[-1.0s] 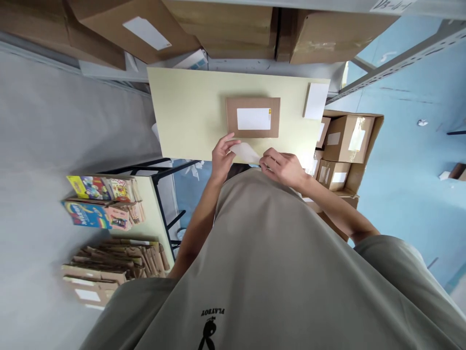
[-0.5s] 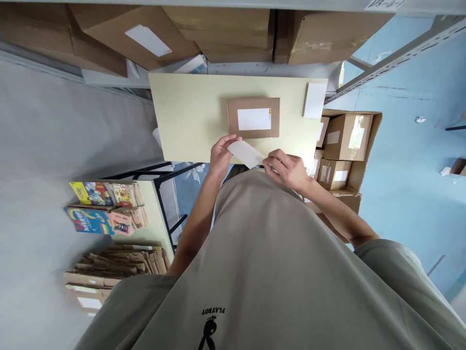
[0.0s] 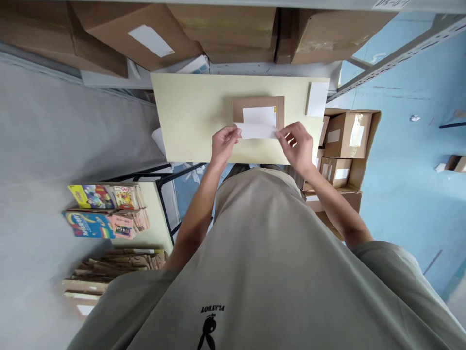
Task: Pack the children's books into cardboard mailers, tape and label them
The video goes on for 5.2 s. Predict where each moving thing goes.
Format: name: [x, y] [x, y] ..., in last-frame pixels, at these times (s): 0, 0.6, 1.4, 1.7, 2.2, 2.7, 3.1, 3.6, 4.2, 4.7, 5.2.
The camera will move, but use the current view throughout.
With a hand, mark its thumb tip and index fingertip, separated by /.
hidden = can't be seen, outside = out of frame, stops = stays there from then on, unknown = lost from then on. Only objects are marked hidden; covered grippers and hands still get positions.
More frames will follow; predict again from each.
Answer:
white adhesive label: [256, 131] [260, 118] [260, 118] [260, 115] [259, 117] [258, 119] [258, 108] hidden hidden hidden hidden
small taped cardboard mailer: [258, 115] [258, 115] [258, 115] [258, 115] [258, 115] [258, 115] [258, 119] [253, 132] [288, 160] [323, 167] [337, 133]
left hand: [243, 127]/[238, 132] [245, 117]/[243, 121] [249, 115]/[243, 120] [266, 119]/[258, 109] [261, 123]/[252, 106] [247, 129]/[239, 114] [236, 133]/[235, 130] [229, 132]/[229, 126] [277, 150]/[274, 142] [333, 153]/[335, 150] [348, 135]/[350, 129]
right hand: [276, 132]/[278, 137] [272, 113]/[276, 121] [274, 113]/[276, 120] [262, 123]/[263, 109] [263, 121]/[270, 106] [271, 135]/[284, 116] [278, 132]/[279, 129] [271, 134]/[274, 133] [313, 177]/[308, 175] [346, 187]/[337, 186] [338, 157]/[328, 155]

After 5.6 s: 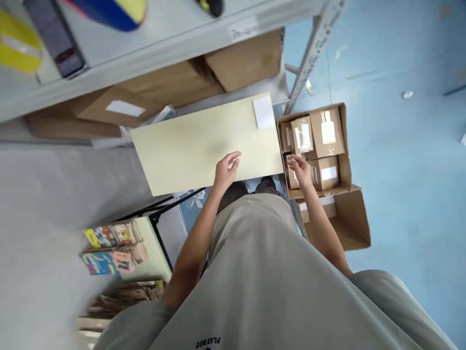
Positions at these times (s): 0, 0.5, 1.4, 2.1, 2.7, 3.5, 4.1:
small pink children's book: [124, 261] [124, 261] [124, 261] [127, 260] [117, 266] [79, 251] [113, 173]
left hand: [239, 157]/[242, 154] [151, 209]/[160, 200] [94, 290]/[103, 281] [127, 270]/[125, 268] [122, 274]/[123, 271] [69, 269]/[95, 253] [101, 189]/[126, 187]
right hand: [290, 157]/[289, 158] [163, 192]/[176, 181] [75, 282]/[97, 266] [126, 253]/[125, 252] [104, 266]/[107, 259] [56, 251]/[78, 230] [113, 181]/[133, 162]

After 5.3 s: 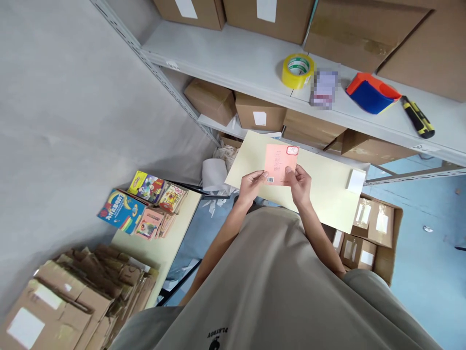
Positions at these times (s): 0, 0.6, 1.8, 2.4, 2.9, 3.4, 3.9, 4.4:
small pink children's book: [280, 164] [279, 154] [278, 158] [281, 165] [277, 165] [275, 166] [273, 166] [289, 143]
left hand: [269, 172]/[269, 172] [277, 173]/[279, 169] [279, 174]/[279, 169] [264, 167]/[263, 166] [263, 165]/[259, 162] [263, 161]/[261, 169] [265, 163]/[267, 162] [270, 159]/[267, 156]
right hand: [287, 167]/[283, 165] [273, 168]/[275, 162] [278, 167]/[277, 164] [286, 168]/[289, 167] [287, 168]/[287, 164] [285, 168]/[286, 174] [281, 168]/[285, 158] [293, 158]/[295, 165]

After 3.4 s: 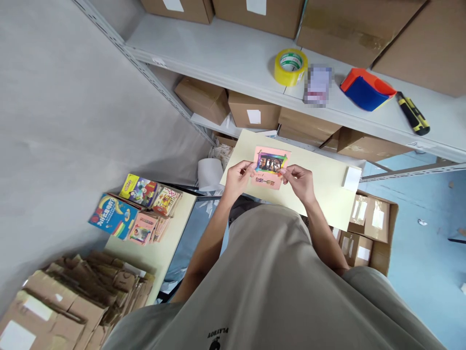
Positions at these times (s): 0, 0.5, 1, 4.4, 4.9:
small pink children's book: [269, 167] [267, 168] [283, 143] hidden [242, 151]
long white foam sheet: hidden hidden hidden [229, 173] [214, 160]
left hand: [256, 164]/[255, 170] [259, 165]/[261, 163] [263, 160]/[261, 157] [233, 177]/[232, 178] [206, 168]/[207, 166]
right hand: [279, 170]/[281, 175] [276, 170]/[279, 159] [287, 159]/[290, 165] [230, 166]/[233, 166] [202, 157]/[203, 154]

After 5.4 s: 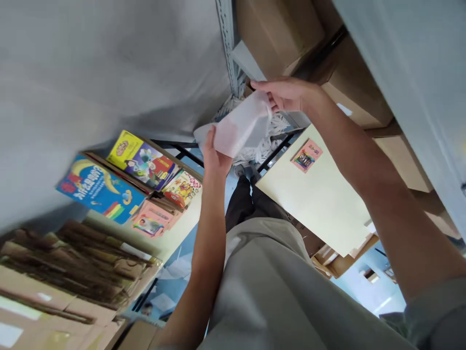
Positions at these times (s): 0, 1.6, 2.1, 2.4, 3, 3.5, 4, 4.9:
long white foam sheet: [242, 124] [267, 123] [287, 149] [282, 159] [263, 136] [284, 118] [284, 118] [240, 122]
white foam roll: [205, 135] [205, 135] [205, 135] [205, 135] [214, 143] [215, 145] [213, 149] [216, 127]
left hand: [209, 123]/[219, 121] [280, 148]/[293, 112] [293, 180]/[292, 171] [272, 174]/[271, 167] [215, 148]/[216, 150] unknown

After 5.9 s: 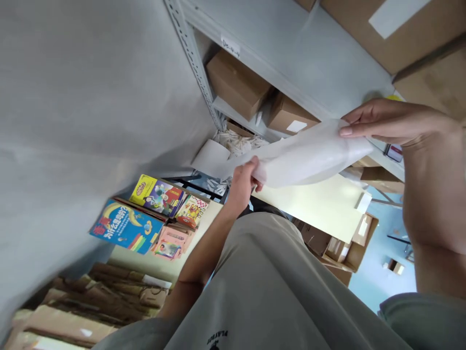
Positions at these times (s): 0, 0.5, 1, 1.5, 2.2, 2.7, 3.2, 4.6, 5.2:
long white foam sheet: [306, 157] [300, 158] [333, 185] [356, 206] [343, 207] [320, 196] [313, 198] [303, 187] [315, 196]
left hand: [257, 151]/[258, 170] [298, 161]/[286, 155] [308, 166]/[295, 170] [302, 187]/[297, 186] [300, 176]/[298, 172] [282, 186]/[279, 188] [280, 201]/[278, 199] [280, 176]/[280, 178] [282, 193]/[283, 179]
right hand: [325, 136]/[337, 140] [321, 154]/[328, 124] [329, 175]/[325, 171] [371, 171]/[362, 175] [328, 208]/[327, 205] [342, 204]/[341, 201] [340, 202]/[342, 196] [329, 207]/[326, 206] [331, 205]/[332, 204]

